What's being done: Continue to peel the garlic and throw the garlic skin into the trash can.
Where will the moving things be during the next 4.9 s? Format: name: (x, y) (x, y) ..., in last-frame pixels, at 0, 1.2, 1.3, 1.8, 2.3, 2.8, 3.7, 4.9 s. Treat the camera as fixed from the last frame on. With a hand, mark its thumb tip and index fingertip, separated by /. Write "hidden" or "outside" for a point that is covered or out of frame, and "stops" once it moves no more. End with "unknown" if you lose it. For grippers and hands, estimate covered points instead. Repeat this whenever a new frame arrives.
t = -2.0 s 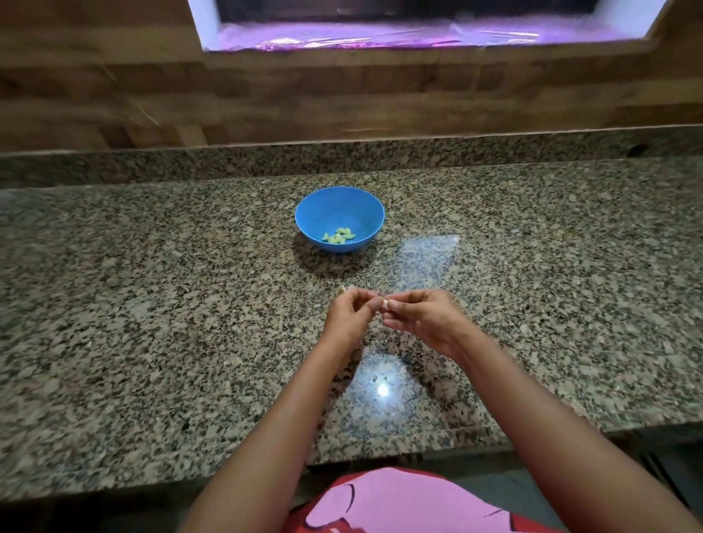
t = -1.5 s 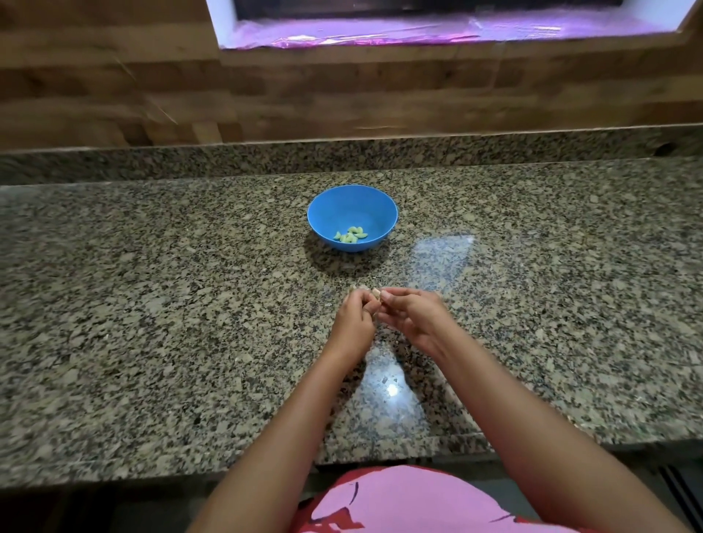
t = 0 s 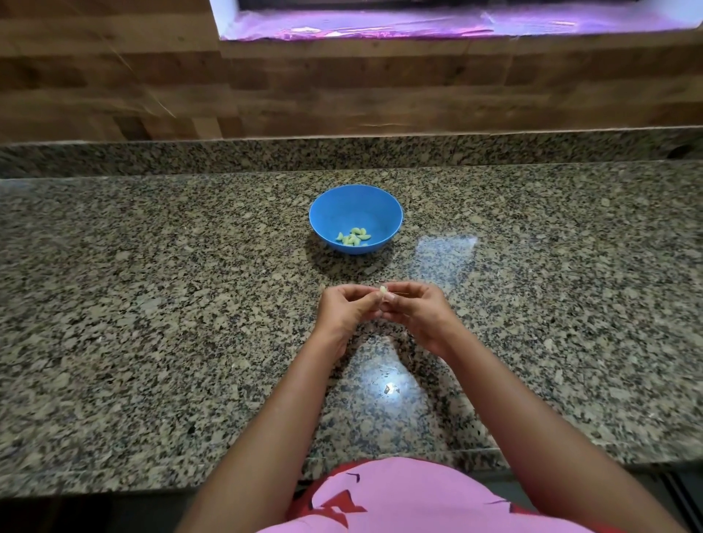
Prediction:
garlic clove: (383, 291) (389, 287) (391, 284) (391, 277) (401, 300) (393, 285) (388, 294) (389, 296)
left hand: (381, 294)/(379, 293) (387, 277)/(394, 293) (389, 276)/(396, 292) (387, 269)/(388, 285) (377, 303)/(381, 297) (393, 295)/(395, 297) (382, 292)/(388, 296) (384, 296)/(385, 299)
right hand: (384, 298)/(380, 291) (389, 287)/(392, 304) (391, 285)/(394, 301) (391, 278)/(392, 294) (397, 299)/(399, 306) (392, 290)/(384, 290) (385, 299)/(389, 294) (386, 304)/(388, 295)

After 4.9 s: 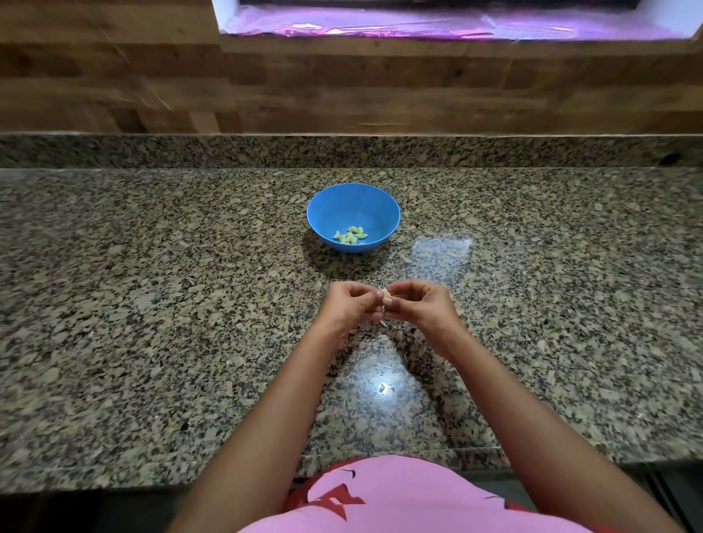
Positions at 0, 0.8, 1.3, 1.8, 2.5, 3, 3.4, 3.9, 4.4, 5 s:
left hand: (380, 294)/(382, 298) (385, 293)/(385, 293) (385, 287)/(383, 291) (386, 277)/(388, 294) (384, 272)/(383, 288) (382, 288)/(385, 305) (378, 293)/(384, 308) (382, 292)/(387, 301) (371, 291)/(373, 305) (360, 293)/(364, 287)
right hand: (383, 303)/(385, 294) (389, 295)/(386, 290) (388, 287)/(382, 290) (387, 288)/(386, 301) (390, 289)/(390, 299) (381, 299)/(374, 303) (381, 301)/(374, 296) (384, 299)/(382, 297) (391, 292)/(386, 290) (387, 299)/(381, 295)

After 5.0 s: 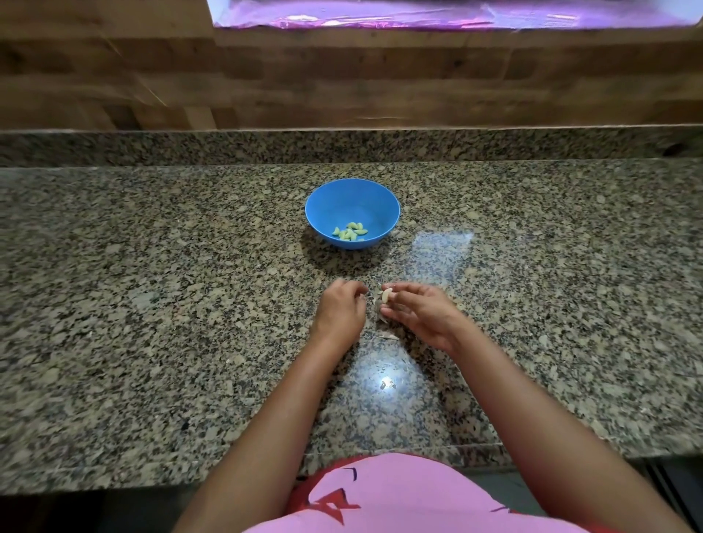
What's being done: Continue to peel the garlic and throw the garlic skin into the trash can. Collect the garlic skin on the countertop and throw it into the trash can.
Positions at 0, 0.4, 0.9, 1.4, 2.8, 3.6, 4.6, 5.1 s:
garlic clove: (387, 295) (383, 289) (383, 292) (384, 292) (382, 291) (320, 276) (321, 281) (321, 281)
left hand: (360, 290)/(364, 283) (385, 290)/(379, 291) (381, 291)/(376, 292) (385, 294)/(380, 290) (378, 291)/(376, 292) (314, 300)/(313, 297) (325, 309)/(327, 288) (368, 307)/(373, 294)
right hand: (388, 296)/(381, 292) (381, 296)/(381, 291) (383, 293)/(379, 286) (387, 293)/(381, 288) (387, 292)/(380, 286) (317, 275)/(320, 262) (344, 306)/(342, 282) (391, 315)/(394, 289)

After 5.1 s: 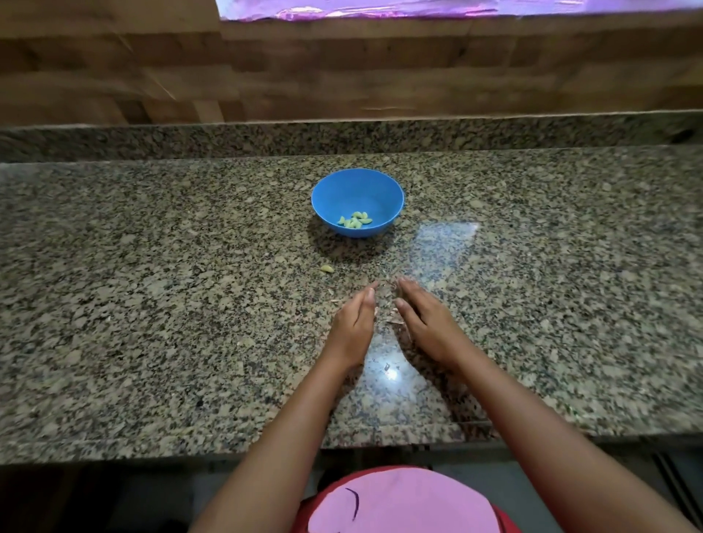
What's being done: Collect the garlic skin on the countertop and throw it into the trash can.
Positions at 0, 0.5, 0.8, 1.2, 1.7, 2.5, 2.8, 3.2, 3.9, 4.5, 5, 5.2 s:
bunch of papery garlic skins: hidden (345, 352) (345, 352) (345, 352) (345, 352) (345, 352) (345, 352) (345, 352) (345, 352) (345, 352) (321, 339) (317, 345)
left hand: (372, 292)/(377, 280) (383, 254)/(377, 246) (377, 248)/(374, 252) (375, 244)/(374, 252) (372, 243)/(372, 246) (333, 271)/(343, 265) (299, 290)/(321, 285) (306, 310)/(321, 296) (280, 335)/(298, 318) (281, 330)/(314, 312) (293, 333)/(316, 327) (283, 339)/(314, 325)
right hand: (394, 300)/(397, 275) (398, 251)/(412, 225) (386, 232)/(391, 200) (383, 250)/(380, 230) (382, 268)/(375, 247) (361, 327)/(375, 272) (360, 328)/(379, 276) (355, 333)/(372, 285) (366, 345)/(351, 331) (329, 337)/(320, 338) (315, 335)/(308, 331) (345, 342)/(349, 317)

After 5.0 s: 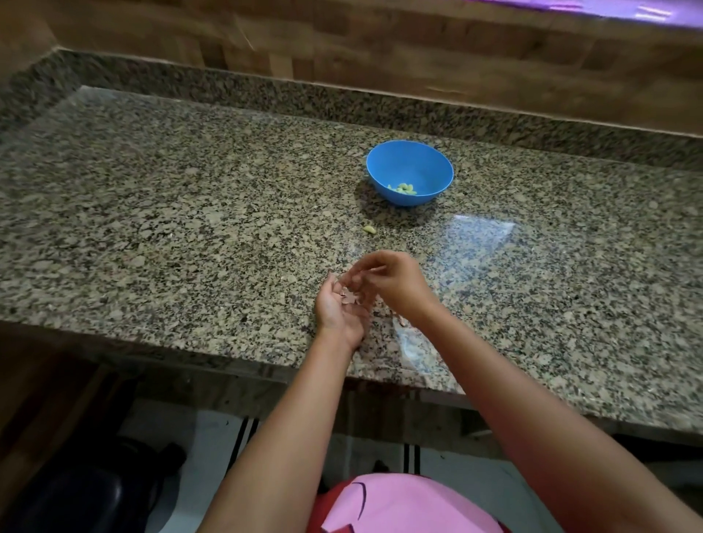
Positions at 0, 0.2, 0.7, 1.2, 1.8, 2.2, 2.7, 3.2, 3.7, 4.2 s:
bunch of papery garlic skins: (349, 296) (345, 300) (356, 302) (359, 293) (356, 290) (354, 291) (331, 293) (335, 332) (347, 323) (352, 325)
left hand: (334, 276)/(357, 274) (324, 280)/(355, 273) (335, 280)/(364, 276) (337, 273)/(363, 266) (337, 267)/(361, 260) (335, 266)/(361, 259) (322, 276)/(344, 258) (334, 327)/(348, 300) (346, 327)/(362, 302) (363, 318)/(376, 302)
right hand: (359, 277)/(353, 272) (384, 289)/(389, 270) (379, 292)/(374, 281) (379, 323)/(422, 274) (386, 314)/(433, 274) (381, 305)/(407, 256) (374, 289)/(369, 242) (389, 309)/(373, 308) (393, 298)/(390, 306) (406, 296)/(387, 296)

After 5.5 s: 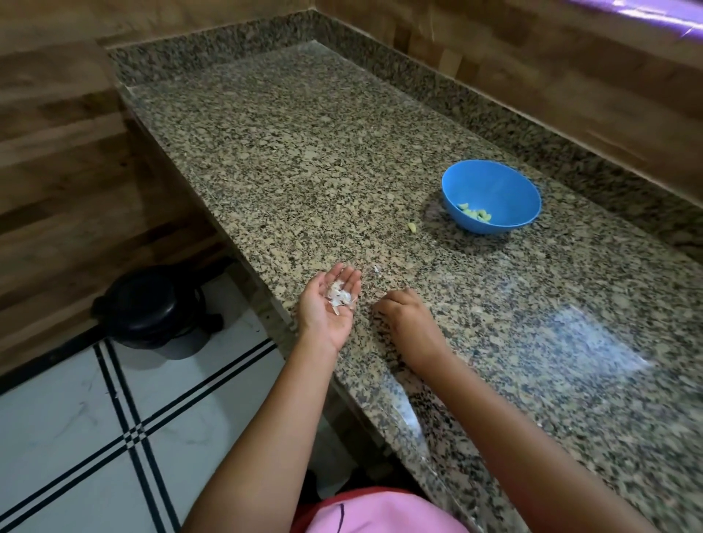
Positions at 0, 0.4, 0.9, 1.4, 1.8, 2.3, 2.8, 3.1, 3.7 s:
bunch of papery garlic skins: (338, 296) (344, 296) (327, 293) (332, 296) (335, 297) (341, 299) (356, 299) (362, 298) (339, 298)
left hand: (325, 275)/(346, 266) (327, 278)/(347, 269) (306, 273)/(333, 261) (310, 275)/(339, 265) (315, 277)/(343, 266) (320, 281)/(347, 270) (335, 283)/(356, 281) (342, 282)/(362, 285) (320, 280)/(347, 266)
right hand: (379, 312)/(370, 296) (365, 281)/(351, 277) (345, 325)/(377, 261) (356, 312)/(386, 249) (355, 283)/(348, 255) (377, 309)/(370, 293) (372, 277)/(355, 273) (375, 276)/(359, 279) (362, 312)/(396, 267)

